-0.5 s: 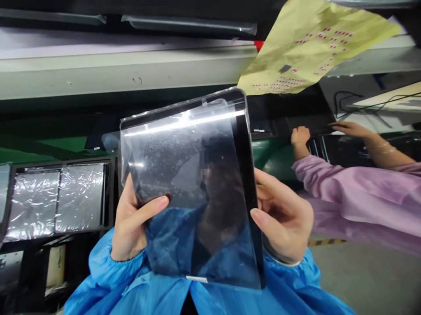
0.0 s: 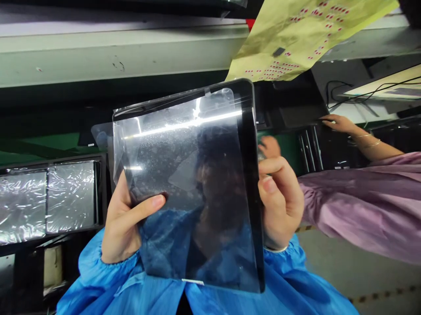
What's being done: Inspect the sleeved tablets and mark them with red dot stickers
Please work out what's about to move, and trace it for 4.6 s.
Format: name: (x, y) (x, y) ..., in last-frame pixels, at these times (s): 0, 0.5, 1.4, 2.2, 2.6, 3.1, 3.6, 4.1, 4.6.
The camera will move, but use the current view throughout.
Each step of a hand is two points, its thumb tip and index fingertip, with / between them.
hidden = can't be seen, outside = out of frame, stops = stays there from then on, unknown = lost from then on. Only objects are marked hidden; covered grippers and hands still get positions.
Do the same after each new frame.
black tablet with clear plastic sleeve: (194, 186) (196, 190) (201, 172) (208, 156) (205, 155) (205, 154) (203, 153) (194, 159) (194, 160)
left hand: (168, 190)/(152, 160) (174, 184)/(157, 155) (195, 156)/(171, 144) (193, 149)/(170, 132) (190, 151)/(168, 133) (190, 152)/(164, 132) (189, 150)/(160, 131) (185, 151)/(160, 136) (183, 151)/(160, 136)

